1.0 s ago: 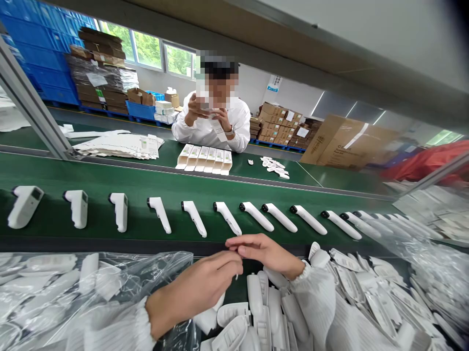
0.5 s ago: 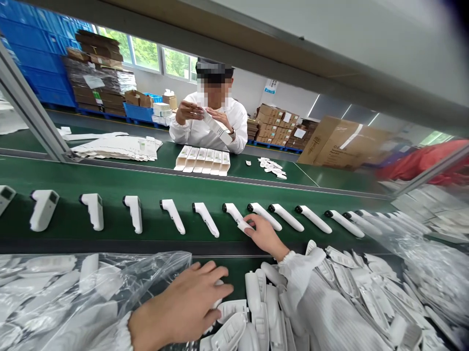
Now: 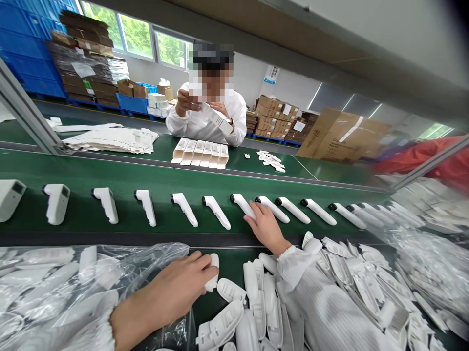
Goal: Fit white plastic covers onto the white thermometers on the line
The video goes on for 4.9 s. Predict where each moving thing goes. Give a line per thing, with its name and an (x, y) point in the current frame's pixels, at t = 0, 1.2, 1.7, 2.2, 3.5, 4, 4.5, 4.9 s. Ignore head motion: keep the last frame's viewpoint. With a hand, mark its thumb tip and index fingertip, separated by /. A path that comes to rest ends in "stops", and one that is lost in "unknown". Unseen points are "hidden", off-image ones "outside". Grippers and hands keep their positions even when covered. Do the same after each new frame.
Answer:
clear plastic bag of covers: (73, 288) (73, 288) (73, 288) (73, 288) (73, 288) (66, 292) (61, 294) (61, 294)
white plastic cover: (213, 273) (242, 209) hidden hidden hidden hidden hidden hidden
white plastic cover: hidden (217, 260) (228, 235) (238, 208) hidden hidden hidden hidden
white plastic cover: hidden hidden hidden hidden hidden hidden (163, 314) (257, 255)
left hand: (196, 284)/(211, 283) (189, 271)/(218, 261) (193, 307)/(211, 281) outside/(192, 350) unknown
right hand: (248, 215)/(248, 202) (246, 215)/(244, 206) (225, 233)/(222, 229) (241, 212)/(239, 203) outside outside (170, 333)/(160, 309) (250, 250)/(248, 242)

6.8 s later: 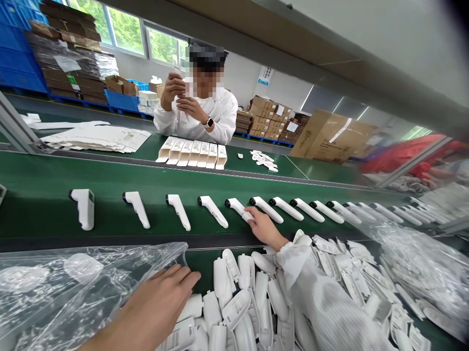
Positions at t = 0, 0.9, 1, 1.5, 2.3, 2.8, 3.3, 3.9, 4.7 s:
white plastic cover: hidden (238, 219) (241, 215) (248, 212) hidden hidden hidden hidden hidden
white plastic cover: hidden hidden hidden (230, 251) (237, 218) (248, 214) hidden hidden hidden
white plastic cover: hidden hidden hidden hidden hidden (211, 270) (229, 228) (241, 211) hidden
white plastic cover: hidden hidden hidden hidden hidden (224, 278) (224, 278) (221, 245) (225, 215)
left hand: (189, 291)/(200, 288) (226, 232)/(225, 228) (233, 249)/(235, 240) (221, 246)/(226, 252) (228, 259)/(238, 242) (213, 260)/(219, 263) (222, 246)/(224, 230) (219, 255)/(216, 251) (207, 264)/(214, 260)
right hand: (251, 219)/(245, 210) (236, 221)/(237, 216) (239, 216)/(243, 206) (250, 219)/(246, 204) (240, 218)/(243, 211) (251, 219)/(247, 209) (231, 228)/(227, 228) (243, 216)/(240, 207) (230, 221)/(223, 209)

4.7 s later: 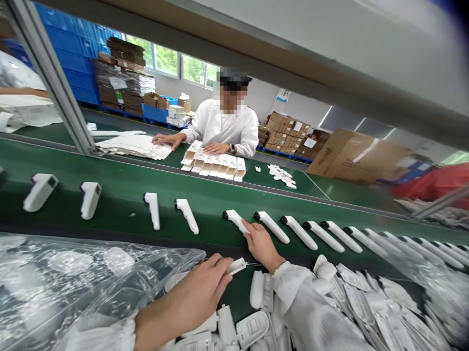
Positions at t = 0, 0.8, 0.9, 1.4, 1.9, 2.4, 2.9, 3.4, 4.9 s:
white plastic cover: (235, 266) (209, 259) (212, 261) (229, 233) (232, 221) hidden hidden hidden hidden
white plastic cover: hidden hidden hidden (194, 302) (197, 284) (188, 286) (220, 257) (239, 220) hidden
white plastic cover: hidden hidden hidden hidden hidden (198, 322) (198, 322) (214, 322) (222, 220)
left hand: (229, 275)/(234, 271) (202, 264)/(202, 269) (204, 262)/(205, 268) (191, 319)/(200, 277) (187, 299)/(197, 292) (186, 289)/(184, 298) (177, 292)/(198, 274) (200, 324)/(210, 323) (196, 324)/(207, 323)
right hand: (247, 233)/(241, 220) (229, 254)/(226, 231) (215, 268)/(211, 244) (227, 234)/(222, 225) (233, 229)/(233, 217) (198, 296)/(187, 280) (219, 263)/(213, 257) (240, 227)/(238, 215) (221, 225)/(224, 212)

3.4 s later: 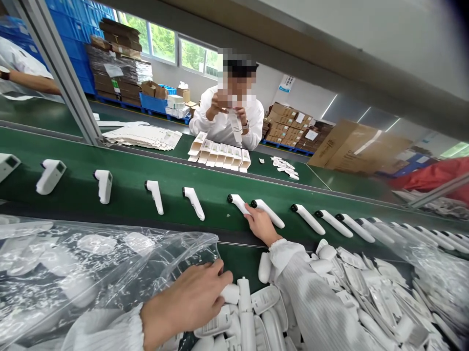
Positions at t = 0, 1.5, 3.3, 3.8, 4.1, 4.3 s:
clear plastic bag of covers: (81, 273) (81, 273) outside (7, 316) hidden hidden
white plastic cover: (229, 293) (229, 209) hidden hidden hidden hidden
left hand: (217, 296)/(225, 295) (213, 296)/(223, 295) (176, 277)/(196, 264) (143, 303)/(168, 298) unknown
right hand: (246, 215)/(244, 205) (229, 213)/(231, 202) outside unknown

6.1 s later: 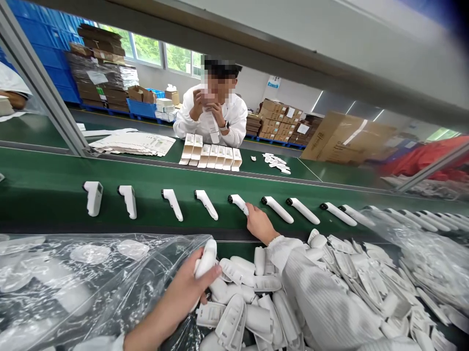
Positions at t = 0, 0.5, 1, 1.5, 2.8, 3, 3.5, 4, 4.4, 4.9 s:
handful of white plastic covers: (206, 261) (220, 255) (221, 263) (219, 250) (212, 254) (214, 252) (214, 245) (211, 247) (212, 243) (205, 249)
white plastic cover: hidden hidden (233, 229) (245, 212) hidden hidden hidden hidden hidden hidden
white plastic cover: hidden hidden hidden hidden (232, 237) (239, 221) (252, 209) hidden hidden hidden
white plastic cover: hidden hidden hidden hidden hidden hidden (221, 238) (231, 219) (238, 211) hidden
left hand: (221, 264)/(217, 258) (226, 248)/(226, 241) (234, 243)/(232, 239) (228, 233)/(225, 236) (230, 239)/(225, 245) (226, 243)/(222, 231) (222, 233)/(223, 232) (221, 236)/(221, 230) (222, 234)/(223, 231) (218, 235)/(216, 232)
right hand: (250, 216)/(246, 207) (236, 215)/(232, 213) (236, 220)/(233, 224) (247, 216)/(242, 209) (231, 240)/(229, 236) (242, 224)/(239, 222) (256, 213)/(253, 206) (229, 222)/(230, 214) (240, 216)/(236, 206) (223, 222)/(224, 215)

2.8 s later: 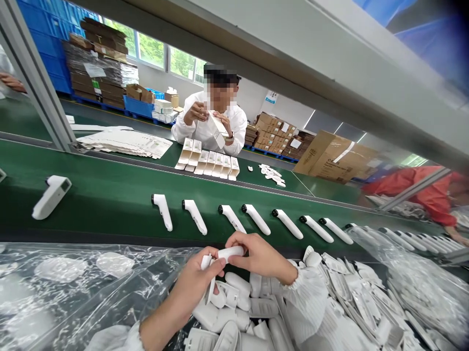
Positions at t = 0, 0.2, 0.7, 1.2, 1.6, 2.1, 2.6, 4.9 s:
clear plastic bag of covers: (73, 297) (73, 297) (73, 297) (73, 297) (73, 297) (73, 297) (73, 297) outside
handful of white plastic covers: (209, 273) (210, 269) (211, 261) (207, 264) (209, 260) (200, 266) (208, 265) hidden
white plastic cover: (230, 253) (237, 234) (248, 221) hidden hidden hidden hidden hidden
white plastic cover: hidden hidden (218, 254) (229, 232) (234, 223) hidden hidden hidden
white plastic cover: hidden hidden hidden hidden (216, 252) (218, 244) (229, 221) hidden
left hand: (229, 256)/(223, 262) (224, 260)/(219, 246) (220, 249)/(220, 247) (219, 252)/(218, 245) (220, 250)/(220, 246) (215, 250)/(213, 247) (211, 249)/(219, 243) outside
right hand: (230, 257)/(227, 252) (240, 239)/(237, 236) (253, 226)/(250, 218) (228, 236)/(228, 227) (236, 228)/(233, 217) (222, 236)/(222, 228) (232, 224)/(228, 216) outside/(33, 301)

